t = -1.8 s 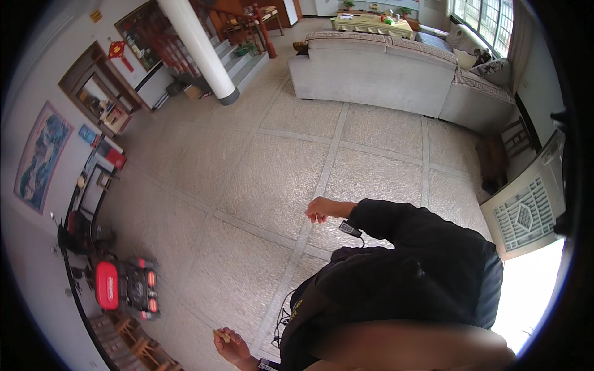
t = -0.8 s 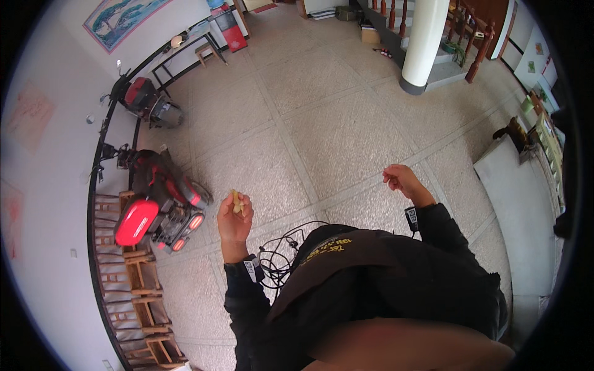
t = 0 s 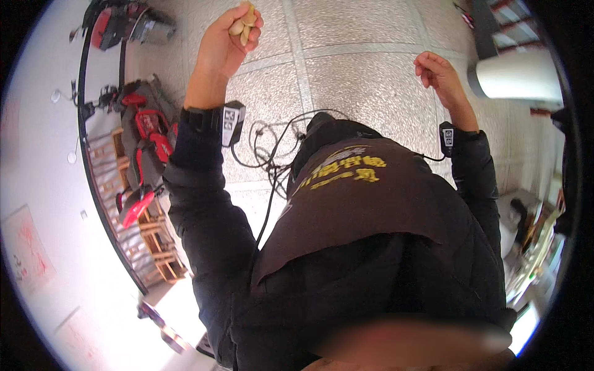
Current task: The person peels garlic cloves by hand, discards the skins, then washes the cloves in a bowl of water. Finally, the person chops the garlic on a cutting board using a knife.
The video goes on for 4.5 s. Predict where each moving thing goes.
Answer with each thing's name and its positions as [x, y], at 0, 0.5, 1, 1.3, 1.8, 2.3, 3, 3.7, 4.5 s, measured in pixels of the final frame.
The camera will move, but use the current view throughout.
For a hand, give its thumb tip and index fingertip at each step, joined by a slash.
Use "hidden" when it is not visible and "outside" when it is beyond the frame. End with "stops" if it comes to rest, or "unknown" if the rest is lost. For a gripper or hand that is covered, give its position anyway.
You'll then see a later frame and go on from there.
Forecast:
peeled garlic cloves: [240, 31] outside hidden hidden hidden hidden hidden hidden hidden
small piece of ginger: [249, 14] outside hidden hidden hidden hidden hidden hidden hidden
left hand: [240, 8]/[254, 16] outside unknown
right hand: [422, 58]/[417, 65] outside unknown

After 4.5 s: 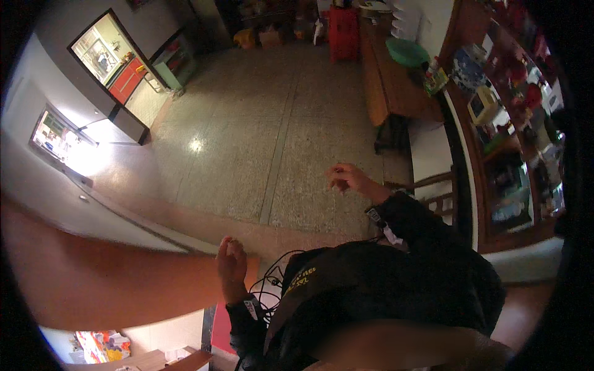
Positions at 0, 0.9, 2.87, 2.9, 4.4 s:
peeled garlic cloves: hidden hidden [116, 81] [115, 81] [107, 89]
small piece of ginger: [329, 173] hidden [151, 62] [150, 61] [131, 69]
left hand: [221, 241]/[228, 239] [167, 125]/[170, 123] [116, 78]/[117, 78] [114, 79]/[115, 79] [105, 88]/[107, 87]
right hand: [333, 174]/[329, 175] [219, 62]/[221, 66] [150, 60]/[150, 62] [149, 60]/[149, 62] [131, 68]/[131, 69]

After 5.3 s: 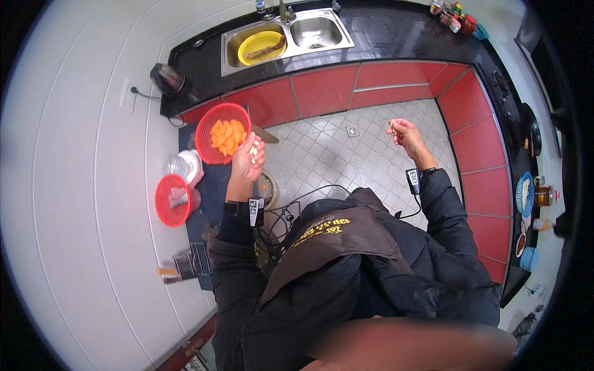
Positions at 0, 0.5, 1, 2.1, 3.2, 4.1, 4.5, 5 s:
peeled garlic cloves: [254, 151] [245, 91] [252, 73] hidden hidden hidden hidden hidden
small piece of ginger: [393, 125] [327, 58] [280, 55] hidden hidden hidden hidden hidden
left hand: [249, 135]/[256, 139] [241, 81]/[246, 83] [252, 65]/[254, 66] [273, 78]/[275, 82] [273, 83]/[273, 86] [274, 83]/[275, 86] [275, 83]/[275, 85] [266, 69]/[269, 72]
right hand: [394, 122]/[391, 124] [323, 53]/[324, 56] [278, 54]/[279, 57] [275, 74]/[277, 76] [278, 75]/[280, 77] [278, 78]/[281, 80] [277, 75]/[280, 78] [272, 72]/[272, 75]

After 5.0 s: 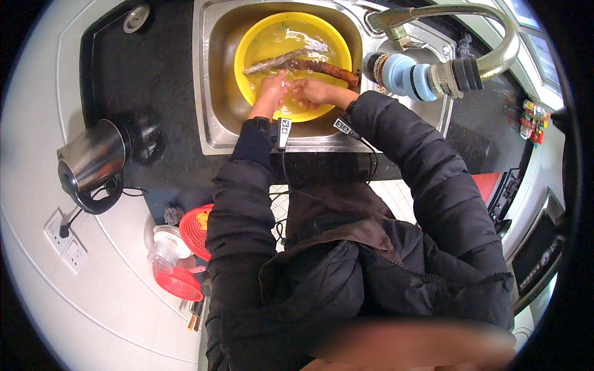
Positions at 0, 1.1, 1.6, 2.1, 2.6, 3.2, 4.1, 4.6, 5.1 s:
peeled garlic cloves: hidden [289, 127] [255, 205] [257, 284] [256, 298] [252, 295] [249, 292] stops
small piece of ginger: hidden hidden [262, 188] [247, 272] [227, 285] stops
left hand: [282, 71]/[286, 84] [286, 106]/[297, 110] [244, 198]/[256, 193] [249, 284]/[251, 281] [250, 298]/[250, 295] [249, 296]/[247, 293] [253, 291]/[244, 293] [254, 291]/[248, 291] [247, 289]/[244, 290]
right hand: [296, 96]/[294, 99] [315, 94]/[303, 88] [264, 187]/[261, 177] [247, 272]/[247, 267] [228, 284]/[224, 283] [260, 290]/[254, 286] [262, 295]/[262, 290] stops

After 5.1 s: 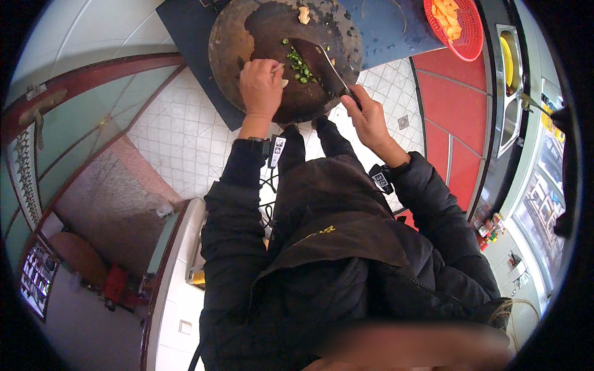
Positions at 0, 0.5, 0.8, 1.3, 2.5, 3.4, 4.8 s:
cleaver with dark handle: [319, 65] [301, 79] [300, 77] [292, 75] [283, 78] [283, 76] [277, 74]
left hand: [281, 70]/[277, 65] [285, 88]/[274, 67] [290, 89]/[277, 71] [288, 89]/[284, 82] stops
right hand: [344, 99]/[344, 94] [326, 107]/[331, 98] [323, 106]/[330, 97] [320, 104]/[321, 93] [312, 106]/[320, 100] [307, 100]/[313, 93] [308, 99]/[310, 92]

